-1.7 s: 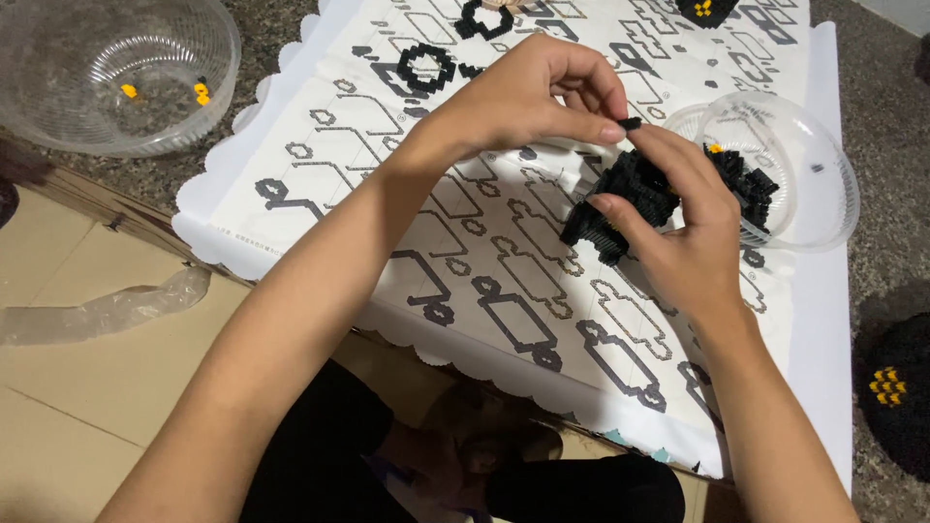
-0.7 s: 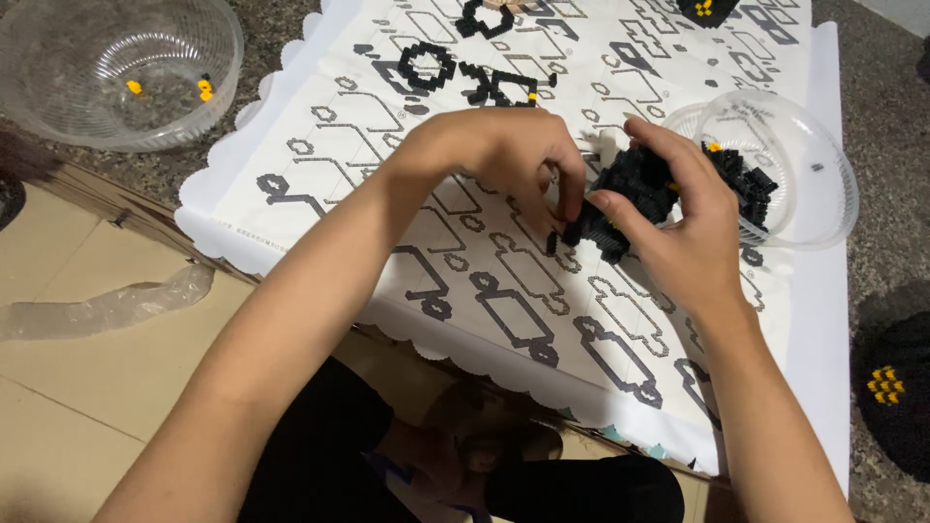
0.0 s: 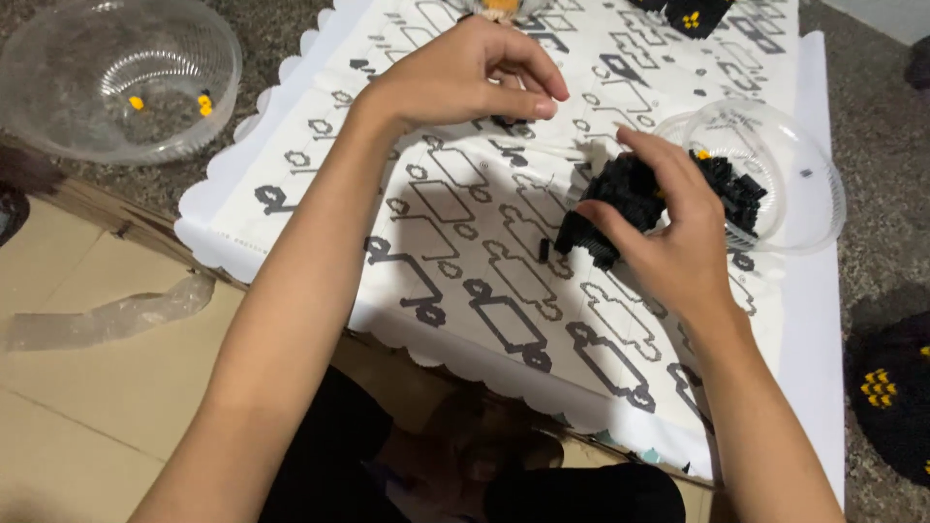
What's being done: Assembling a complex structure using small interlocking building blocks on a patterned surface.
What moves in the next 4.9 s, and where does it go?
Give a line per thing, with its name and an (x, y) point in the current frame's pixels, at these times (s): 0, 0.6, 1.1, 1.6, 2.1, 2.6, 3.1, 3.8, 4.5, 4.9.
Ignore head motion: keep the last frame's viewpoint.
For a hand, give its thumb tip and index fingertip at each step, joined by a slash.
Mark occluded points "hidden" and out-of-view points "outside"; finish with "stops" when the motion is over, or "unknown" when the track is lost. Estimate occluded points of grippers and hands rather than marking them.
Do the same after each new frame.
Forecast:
black and yellow block model: (613, 206) (612, 206) (601, 207) (597, 206) (613, 206) (631, 199) stops
curved black block piece: (471, 92) (471, 92) (471, 92) (471, 92) (471, 92) (471, 92) (502, 60) (692, 118) (683, 124) (677, 133)
left hand: (558, 113)/(563, 104) (559, 137)/(563, 129) (557, 150)/(567, 136) (560, 165)/(571, 158) (489, 40)/(499, 50) (408, 32)/(436, 38) (487, 86)/(504, 53) (646, 134)/(657, 83) (636, 140)/(650, 96) (581, 16)/(586, 4)
right hand: (587, 204)/(617, 133) (586, 206)/(626, 129) (583, 207)/(621, 134) (581, 208)/(620, 133) (649, 171)/(653, 129) (723, 135)/(728, 117) (735, 130)/(746, 112) (703, 141)/(679, 113) (700, 142)/(672, 118) (696, 143)/(666, 121)

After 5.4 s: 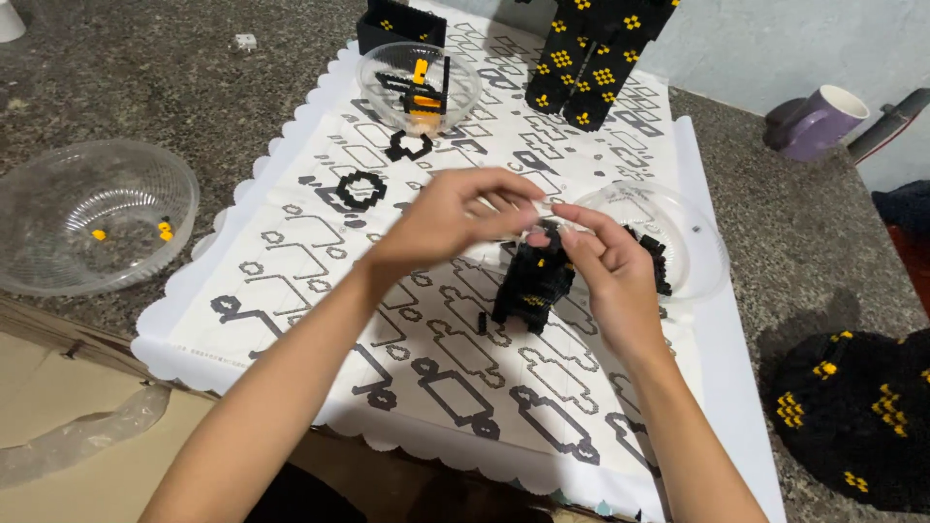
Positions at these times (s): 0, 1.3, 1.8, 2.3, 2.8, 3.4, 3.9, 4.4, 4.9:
left hand: (537, 214)/(544, 197) (544, 242)/(552, 227) (544, 244)/(544, 233) (540, 247)/(546, 232) (447, 167)/(454, 178) (487, 187)/(483, 182) (513, 211)/(521, 204) (525, 263)/(531, 255) (530, 263)/(530, 258)
right hand: (562, 233)/(551, 205) (551, 237)/(567, 226) (554, 241)/(576, 224) (556, 245)/(575, 212) (540, 243)/(557, 214) (500, 285)/(553, 208) (507, 294)/(548, 219) (503, 297)/(540, 221) (501, 292)/(536, 219)

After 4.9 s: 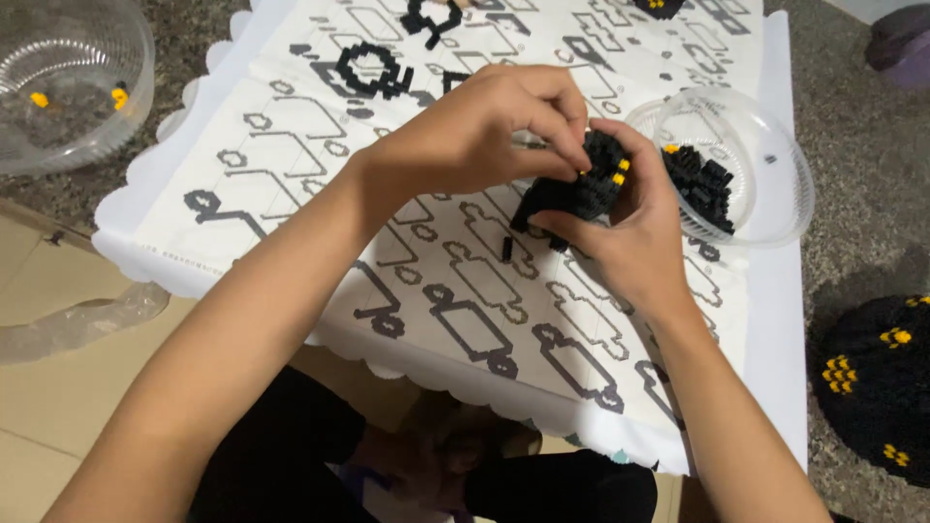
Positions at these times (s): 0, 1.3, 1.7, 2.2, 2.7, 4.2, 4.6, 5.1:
black and yellow block model: (577, 189) (558, 183) (559, 204) (575, 190) stops
small black brick: (507, 248) (511, 236) (629, 157) (591, 198) stops
left hand: (579, 181)/(582, 175) (574, 173)/(576, 166) (571, 203)/(591, 157) (577, 217)/(579, 188) (578, 218)/(571, 187) stops
right hand: (535, 216)/(593, 124) (515, 248)/(511, 234) (620, 168)/(638, 149) (598, 209)/(609, 184) (591, 209)/(618, 179) stops

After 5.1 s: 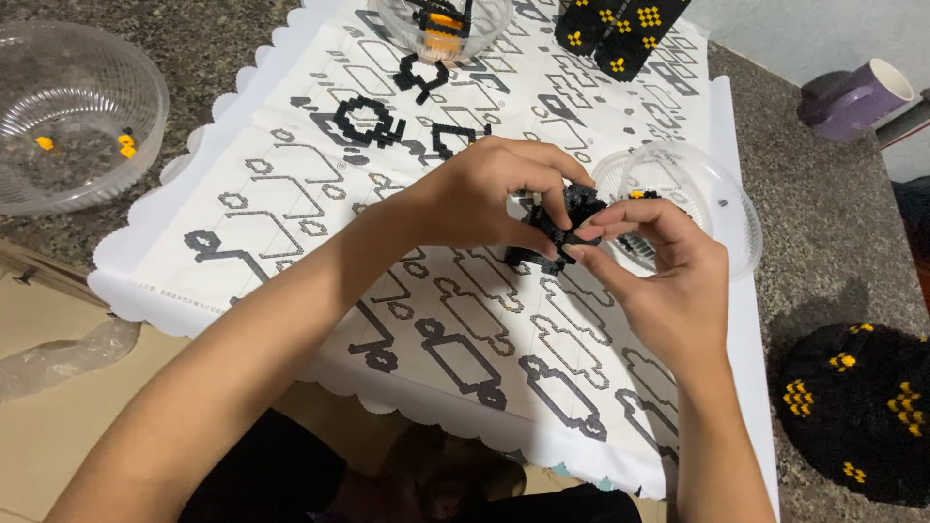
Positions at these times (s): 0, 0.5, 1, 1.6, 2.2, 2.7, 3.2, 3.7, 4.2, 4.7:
black and yellow block model: (554, 227) (552, 229) (548, 226) (548, 227) (550, 229) (547, 233) (547, 249) (544, 242) (551, 256) (543, 263)
left hand: (555, 259)/(554, 226) (555, 257)/(552, 225) (557, 250)/(549, 230) (559, 245)/(547, 233) (562, 246)/(553, 230) (569, 248)/(557, 230) (571, 241)/(563, 231) (577, 228)/(565, 217) (536, 144)/(524, 127) (556, 150)/(564, 140)
right hand: (572, 249)/(598, 223) (577, 244)/(603, 231) (583, 239)/(607, 229) (580, 240)/(600, 222) (583, 243)/(595, 221) (583, 248)/(594, 222) (583, 263)/(604, 155) (563, 270)/(588, 166) (555, 301)/(561, 199) (532, 304)/(544, 206)

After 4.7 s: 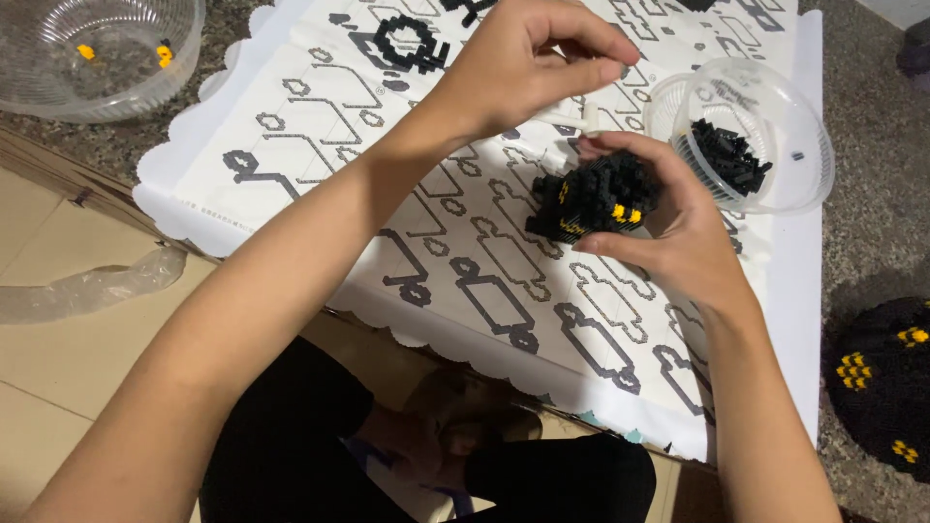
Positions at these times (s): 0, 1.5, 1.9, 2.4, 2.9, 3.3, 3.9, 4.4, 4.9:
black and yellow block model: (593, 199) (690, 160) (692, 155) (689, 154) (692, 155) (692, 156) (675, 153) (631, 166) (626, 169)
small white plastic hammer: (567, 122) (567, 122) (567, 122) (567, 122) (567, 122) (567, 122) (567, 122) (567, 122) (656, 88)
left hand: (622, 69)/(633, 57) (699, 139)/(700, 109) (706, 138)/(696, 122) (709, 137)/(699, 129) (711, 137)/(694, 130) (708, 135)/(683, 139) (692, 129)/(658, 145) (583, 101)/(567, 87) (636, 74)/(648, 81)
right hand: (577, 243)/(600, 136) (633, 153)/(722, 108) (654, 141)/(719, 111) (652, 145)/(717, 112) (650, 140)/(717, 110) (652, 141)/(716, 110) (644, 157)/(696, 110) (574, 190)/(647, 126) (577, 189)/(635, 135)

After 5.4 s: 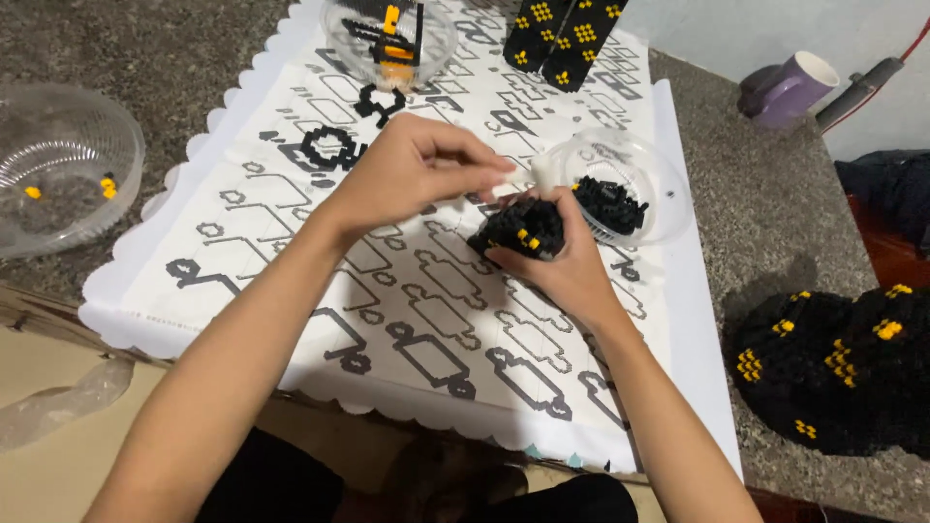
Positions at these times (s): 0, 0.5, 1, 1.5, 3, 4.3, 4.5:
black and yellow block model: (519, 232) (519, 239) (521, 240) (519, 239) (508, 248) (519, 253) (517, 247)
small white plastic hammer: (526, 174) (514, 196) (519, 199) (517, 195) hidden (465, 185) (465, 185)
left hand: (501, 185)/(511, 178) (498, 196)/(505, 194) (508, 193)/(513, 186) (507, 189)/(513, 187) (503, 217)/(516, 201) (454, 112)/(467, 104) (466, 136)/(476, 135)
right hand: (484, 257)/(524, 208) (493, 260)/(525, 211) (491, 257)/(524, 205) (489, 260)/(526, 201) (532, 240)/(510, 201) (520, 286)/(511, 210) (522, 290)/(508, 205)

